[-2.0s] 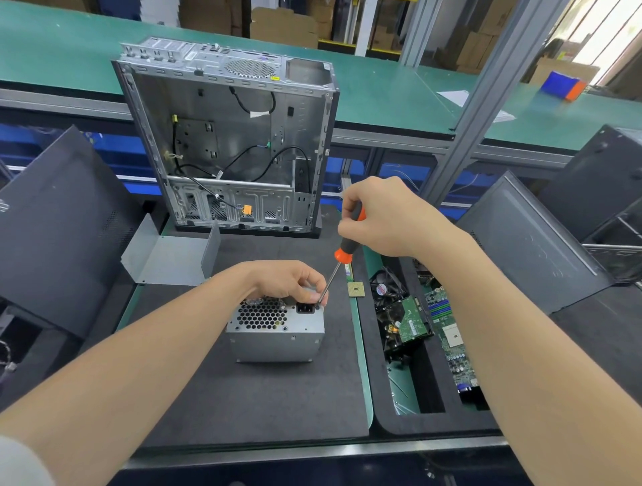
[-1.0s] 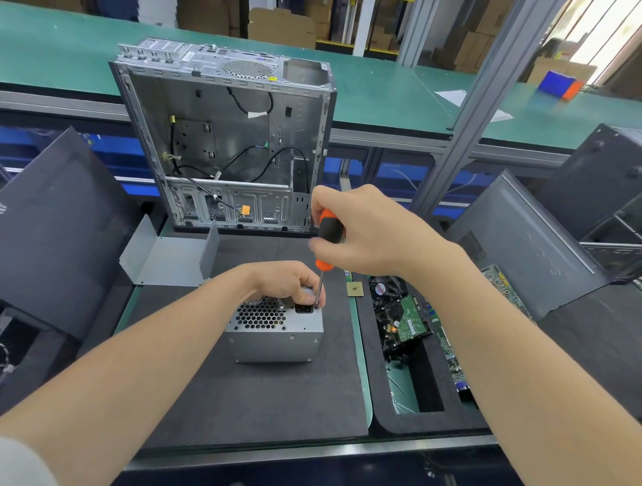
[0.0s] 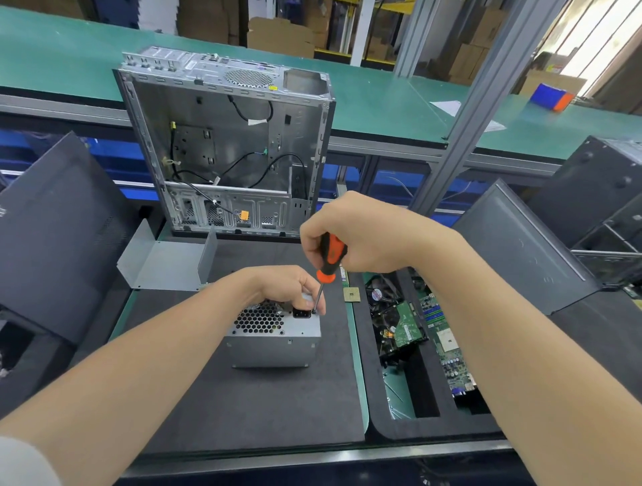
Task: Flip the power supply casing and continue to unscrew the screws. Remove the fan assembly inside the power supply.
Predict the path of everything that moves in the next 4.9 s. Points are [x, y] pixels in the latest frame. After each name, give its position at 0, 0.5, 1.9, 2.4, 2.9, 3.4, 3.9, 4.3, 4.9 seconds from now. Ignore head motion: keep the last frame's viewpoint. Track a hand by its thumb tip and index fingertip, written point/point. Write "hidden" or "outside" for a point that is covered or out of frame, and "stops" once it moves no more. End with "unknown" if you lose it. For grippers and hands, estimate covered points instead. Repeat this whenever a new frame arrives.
orange and black screwdriver: [327, 273] [325, 270] [326, 267] [336, 261] [329, 246] [260, 231] [230, 246] [264, 268] [286, 292]
grey metal power supply unit: [273, 334] [273, 333] [272, 333] [273, 334] [274, 328] [274, 328] [274, 328] [273, 327] [276, 319]
left hand: [306, 306]/[319, 312] [306, 306]/[317, 313] [309, 305]/[318, 310] [315, 304]/[314, 312] [305, 275]/[307, 288] [228, 286]/[220, 289] [192, 328]/[184, 325] [236, 277]/[242, 295] [258, 305]/[245, 310]
right hand: [346, 256]/[320, 264] [311, 252]/[321, 246] [323, 240]/[322, 236] [332, 232]/[333, 228] [325, 222]/[325, 220] [266, 208]/[270, 205] [256, 228]/[258, 228] [279, 261]/[278, 272] [282, 320]/[315, 308]

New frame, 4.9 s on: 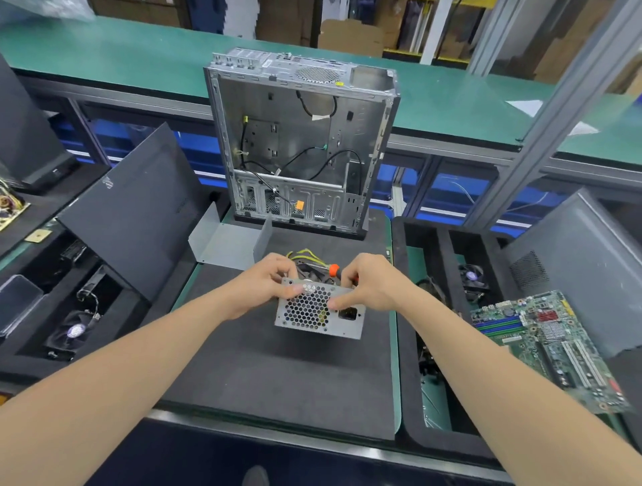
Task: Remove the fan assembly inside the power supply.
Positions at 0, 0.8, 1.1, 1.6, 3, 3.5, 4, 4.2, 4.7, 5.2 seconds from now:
orange and black screwdriver: [334, 271] [339, 297] [344, 287] [355, 286] stops
grey metal power supply unit: [320, 305] [319, 323] [320, 323] [319, 324] [324, 327] [323, 326] [324, 326] [318, 323] stops
black power supply fan: hidden [310, 304] [313, 303] [319, 294] [335, 297] [331, 299] [328, 297] [324, 294] [274, 247] [228, 220]
left hand: [304, 289]/[292, 291] [306, 291]/[317, 280] [336, 262]/[334, 279] [322, 249]/[332, 259] [345, 309]/[339, 285] [339, 322]/[335, 289] [341, 319]/[333, 281] [336, 314]/[329, 279] [278, 271]/[275, 232] [226, 244]/[231, 213]
right hand: [326, 307]/[359, 299] [354, 317]/[335, 317] [356, 309]/[347, 307] [368, 346]/[359, 338] [354, 338]/[351, 339] [357, 337]/[357, 339] [353, 317]/[355, 317] [352, 310]/[354, 310] [305, 267]/[309, 261] [248, 226]/[250, 226]

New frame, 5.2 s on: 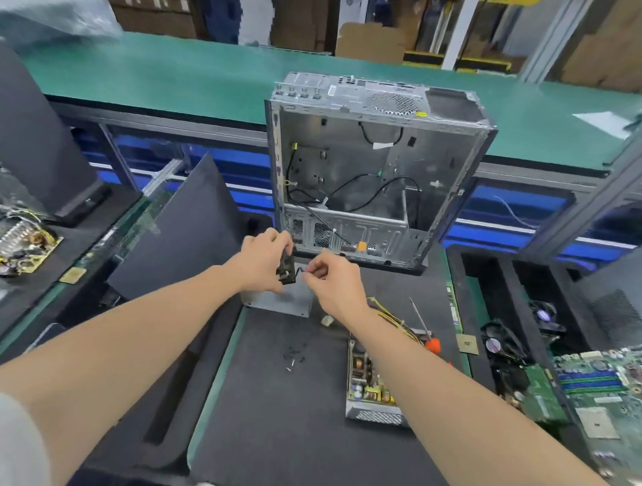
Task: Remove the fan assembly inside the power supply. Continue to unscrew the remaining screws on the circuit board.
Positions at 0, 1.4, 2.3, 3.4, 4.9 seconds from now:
orange and black screwdriver: [432, 344] [441, 350] [436, 309] [460, 329] [406, 341]
grey metal power supply unit: [376, 383] [376, 383] [376, 383] [386, 384] [384, 393]
black power supply fan: [286, 268] [278, 284] stops
left hand: [279, 291]/[285, 255] [404, 322]/[428, 315] [377, 322]/[387, 326] [423, 398]/[422, 389] [413, 384]/[402, 371]
right hand: [308, 274]/[310, 274] [445, 362]/[451, 338] [445, 302]/[457, 285] [453, 339]/[462, 325] [401, 345]/[400, 321]

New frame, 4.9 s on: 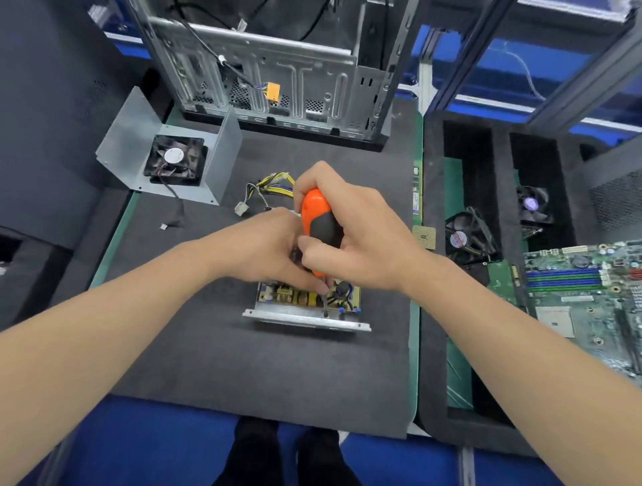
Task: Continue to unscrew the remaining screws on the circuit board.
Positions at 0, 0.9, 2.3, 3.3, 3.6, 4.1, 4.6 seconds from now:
orange and black screwdriver: [319, 233] [326, 245] [339, 292] [352, 300] [330, 313] [356, 303] [336, 286]
grey metal power supply unit: [307, 295] [307, 299] [299, 286] [304, 286] [296, 287] stops
left hand: [329, 288]/[315, 272] [330, 294]/[298, 269] [348, 303]/[332, 320] [354, 310]/[332, 313] [353, 305]/[329, 321] [351, 301]/[352, 312] [352, 296]/[339, 307]
right hand: [305, 238]/[304, 202] [314, 256]/[310, 219] [350, 310]/[333, 297] [365, 308]/[341, 297] [315, 261]/[366, 273] [399, 293]/[363, 317] [329, 274]/[349, 262]

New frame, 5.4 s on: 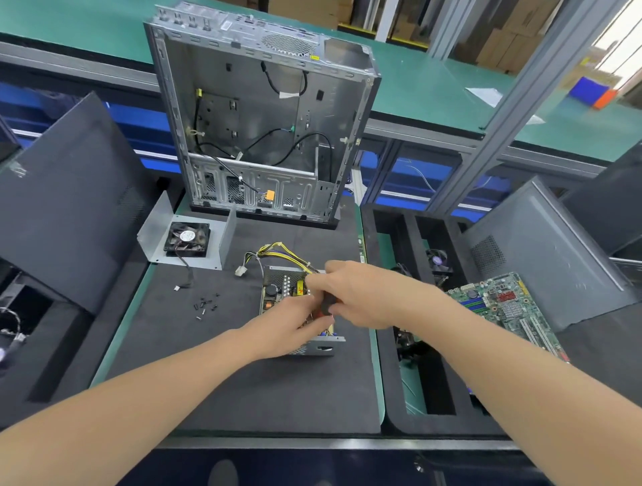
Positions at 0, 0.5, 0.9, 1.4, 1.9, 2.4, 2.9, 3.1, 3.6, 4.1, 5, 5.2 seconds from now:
orange and black screwdriver: [324, 306] [318, 320] [325, 315] [322, 306] [323, 303] [330, 313] [316, 319] [319, 306] [324, 301] [321, 313] [309, 274] [305, 266]
left hand: [329, 318]/[323, 323] [331, 325]/[321, 335] [333, 318]/[330, 325] [329, 322]/[326, 323] [328, 320]/[319, 332] [331, 324]/[331, 329] [333, 324]/[336, 327] [330, 320]/[320, 330] [331, 320]/[328, 326] [332, 318]/[333, 322] [315, 307]/[308, 307] [314, 299]/[306, 297]
right hand: [333, 306]/[325, 299] [308, 289]/[334, 294] [353, 304]/[341, 318] [312, 294]/[330, 294] [310, 314]/[319, 293] [356, 306]/[334, 321] [304, 291]/[335, 292] [328, 307]/[319, 308] [295, 289]/[339, 285] [350, 301]/[336, 317] [295, 285]/[303, 274] [290, 272]/[301, 265]

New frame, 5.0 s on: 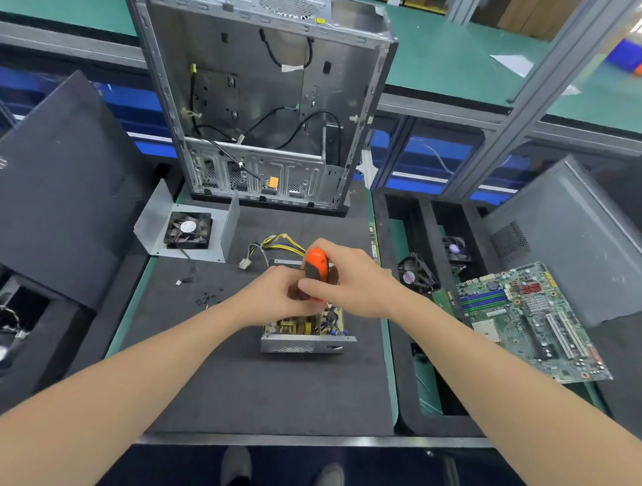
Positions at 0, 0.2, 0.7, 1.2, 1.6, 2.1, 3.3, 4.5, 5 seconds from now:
orange and black screwdriver: [316, 271] [312, 262] [318, 268] [315, 273] [318, 270] [317, 240] [259, 239] [359, 303] hidden
left hand: [323, 305]/[315, 304] [322, 297]/[314, 293] [311, 301]/[321, 283] [305, 305]/[302, 297] [304, 305]/[310, 293] [301, 321]/[306, 305] [229, 311]/[217, 307] [279, 266]/[305, 246] [291, 256]/[292, 249]
right hand: [301, 283]/[310, 271] [295, 268]/[308, 260] [301, 260]/[313, 248] [299, 270]/[311, 257] [300, 265]/[311, 251] [298, 222]/[315, 215] [245, 232]/[255, 217] [357, 315]/[358, 311] [314, 298]/[327, 273]

